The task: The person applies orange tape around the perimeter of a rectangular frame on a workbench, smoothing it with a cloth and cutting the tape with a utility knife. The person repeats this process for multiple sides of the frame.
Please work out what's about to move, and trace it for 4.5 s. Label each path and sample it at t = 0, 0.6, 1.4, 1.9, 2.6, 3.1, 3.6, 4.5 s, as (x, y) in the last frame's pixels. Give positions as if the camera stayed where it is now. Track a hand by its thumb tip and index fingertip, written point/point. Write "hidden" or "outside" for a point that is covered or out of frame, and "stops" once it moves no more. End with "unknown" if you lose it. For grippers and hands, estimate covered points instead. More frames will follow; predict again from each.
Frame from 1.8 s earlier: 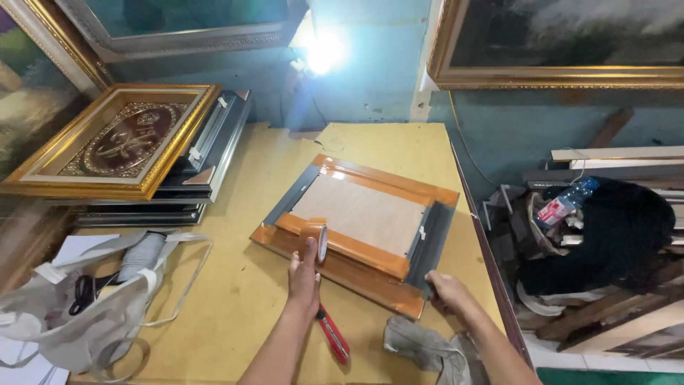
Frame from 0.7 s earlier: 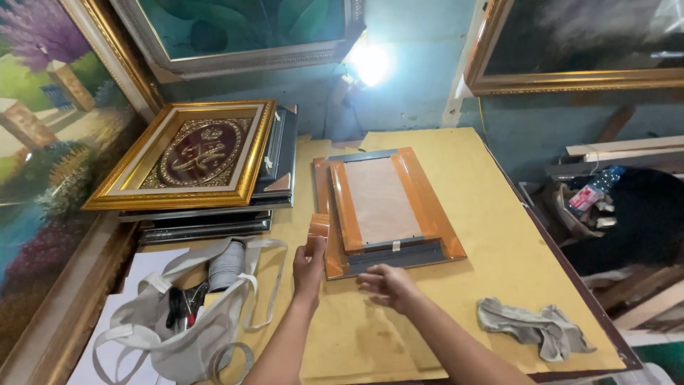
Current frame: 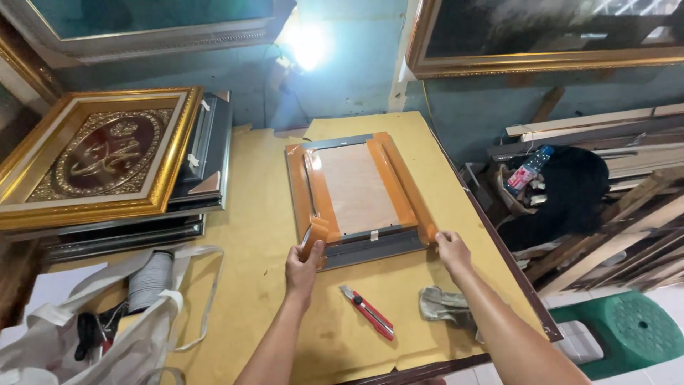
roll of orange tape: (313, 238) (382, 244) (355, 253) (364, 252) (294, 245) stops
left hand: (320, 242)/(313, 254) (399, 265)/(372, 258) (374, 268)/(352, 256) (380, 271)/(361, 256) (311, 253)/(295, 251) (318, 256)/(292, 240) (316, 254)/(282, 240) (319, 253)/(283, 239)
right hand: (435, 235)/(440, 235) (398, 237)/(385, 222) (410, 215)/(408, 225) (386, 243)/(386, 246) (439, 219)/(441, 215) (443, 231)/(452, 212) (440, 230)/(448, 215) (434, 227)/(440, 216)

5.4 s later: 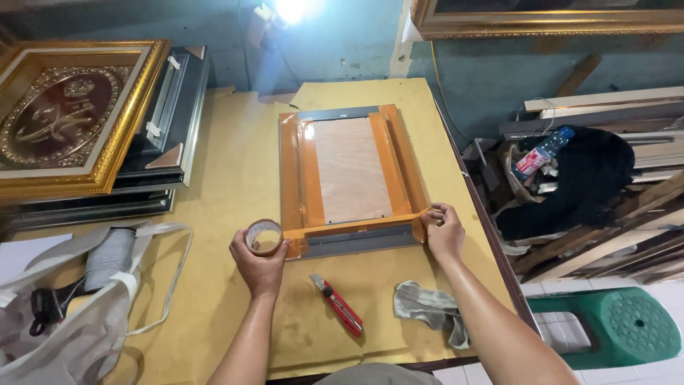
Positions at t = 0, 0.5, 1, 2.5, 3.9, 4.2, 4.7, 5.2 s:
roll of orange tape: (264, 237) (264, 238) (263, 238) (262, 236) (260, 236) (261, 236) (261, 235) (247, 242)
red utility knife: (339, 306) (339, 306) (339, 306) (339, 306) (329, 300) (308, 263) (305, 257) (329, 256)
left hand: (288, 244)/(246, 230) (289, 243)/(247, 230) (289, 243)/(247, 229) (287, 240)/(242, 229) (278, 244)/(242, 230) (281, 243)/(244, 229) (282, 243)/(244, 228) (266, 244)/(232, 238)
right hand: (422, 217)/(432, 207) (419, 214)/(423, 206) (415, 215)/(414, 210) (315, 238)/(316, 215) (305, 295)/(318, 290) (291, 254)/(296, 262) (282, 245)/(289, 253) (324, 267)/(323, 252)

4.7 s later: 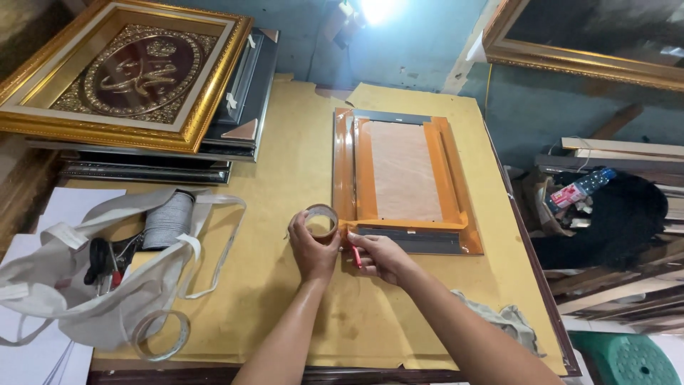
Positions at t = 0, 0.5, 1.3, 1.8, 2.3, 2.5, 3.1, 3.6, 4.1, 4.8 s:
roll of orange tape: (320, 222) (303, 227) stops
red utility knife: (355, 251) (376, 254) (387, 259) (388, 258) (388, 258) (389, 258) (389, 259) stops
left hand: (339, 234)/(307, 213) (321, 232)/(294, 220) (343, 229)/(341, 226) (346, 221)/(346, 217) (355, 214)/(353, 213) (358, 214)/(356, 215) (370, 217)/(358, 218) stops
right hand: (345, 235)/(346, 244) (379, 264)/(377, 249) (391, 266)/(388, 251) (392, 265)/(387, 250) (393, 266)/(389, 252) (393, 266)/(388, 250) (393, 266)/(389, 252) (417, 236)/(412, 237) (462, 223)/(458, 219) (449, 215)/(457, 221)

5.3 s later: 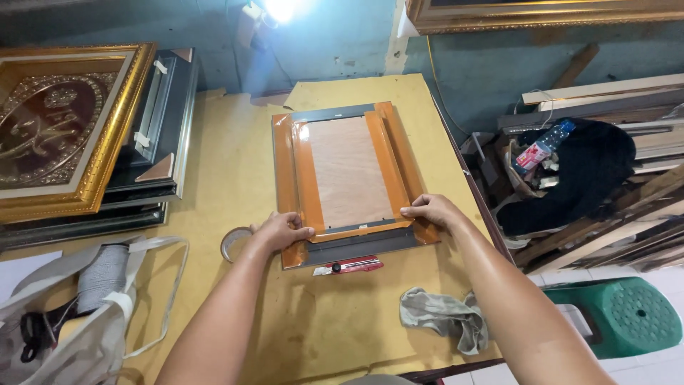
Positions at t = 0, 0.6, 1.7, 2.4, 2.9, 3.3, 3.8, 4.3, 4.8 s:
grey cloth: (445, 314) (445, 314) (445, 314) (385, 280) (400, 275) (336, 271) (418, 266) (354, 277) (414, 255)
left hand: (313, 232)/(300, 233) (295, 223)/(298, 221) (315, 240)/(307, 229) (321, 279)/(304, 242) (320, 282)/(302, 242) (321, 281)/(304, 243) stops
right hand: (402, 215)/(411, 211) (422, 222)/(418, 201) (401, 277)/(408, 268) (364, 261)/(355, 232) (419, 251)/(405, 219) (325, 268)/(310, 238) (405, 228)/(398, 223) (335, 248)/(316, 236) (399, 235)/(385, 225)

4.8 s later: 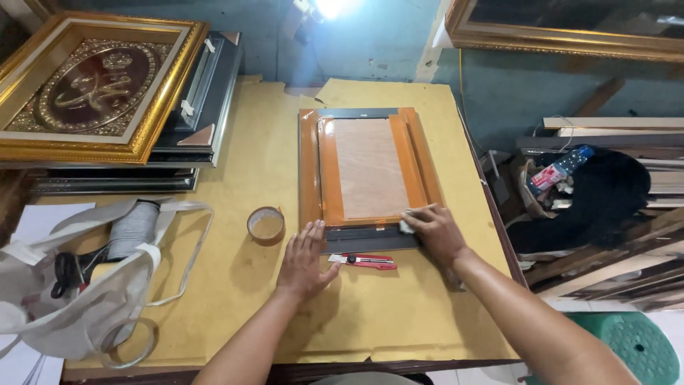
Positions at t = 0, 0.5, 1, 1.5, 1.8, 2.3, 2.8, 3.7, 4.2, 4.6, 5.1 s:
roll of orange tape: (266, 226) (266, 226) (266, 226) (295, 227) (318, 243) (311, 247) (284, 228) (296, 220) stops
grey cloth: (430, 244) (393, 242) (433, 298) (437, 305) stops
left hand: (339, 264)/(323, 224) (341, 258)/(322, 221) (320, 246)/(315, 220) (299, 245)/(298, 233) (318, 265)/(316, 251) (319, 271)/(313, 247) (280, 238)/(281, 216) (310, 226)/(302, 204) stops
right hand: (414, 229)/(401, 217) (385, 228)/(370, 218) (412, 272)/(410, 261) (335, 230)/(333, 227) (331, 232)/(319, 215) (332, 224)/(328, 221) (436, 182)/(437, 184) (432, 209)/(443, 201) (433, 208)/(443, 202) (431, 203)/(440, 203) (426, 224)/(431, 211)

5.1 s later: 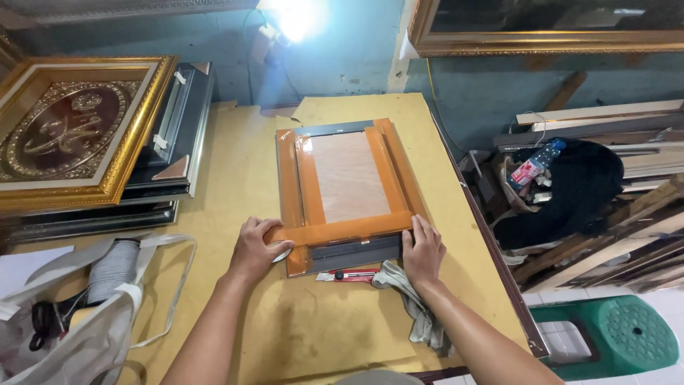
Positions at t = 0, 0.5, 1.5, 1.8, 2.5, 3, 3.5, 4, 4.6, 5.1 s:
grey cloth: (417, 308) (417, 308) (373, 256) (368, 255) (374, 258) (326, 245) (321, 247) (316, 248) (330, 241) (353, 247)
right hand: (407, 232)/(412, 219) (416, 222)/(416, 226) (358, 257)/(347, 229) (360, 250)/(350, 223) (375, 252)/(369, 223) (325, 267)/(316, 231) (324, 254)/(313, 230) (323, 264)/(310, 237) (332, 259)/(324, 226) (354, 252)/(350, 225)

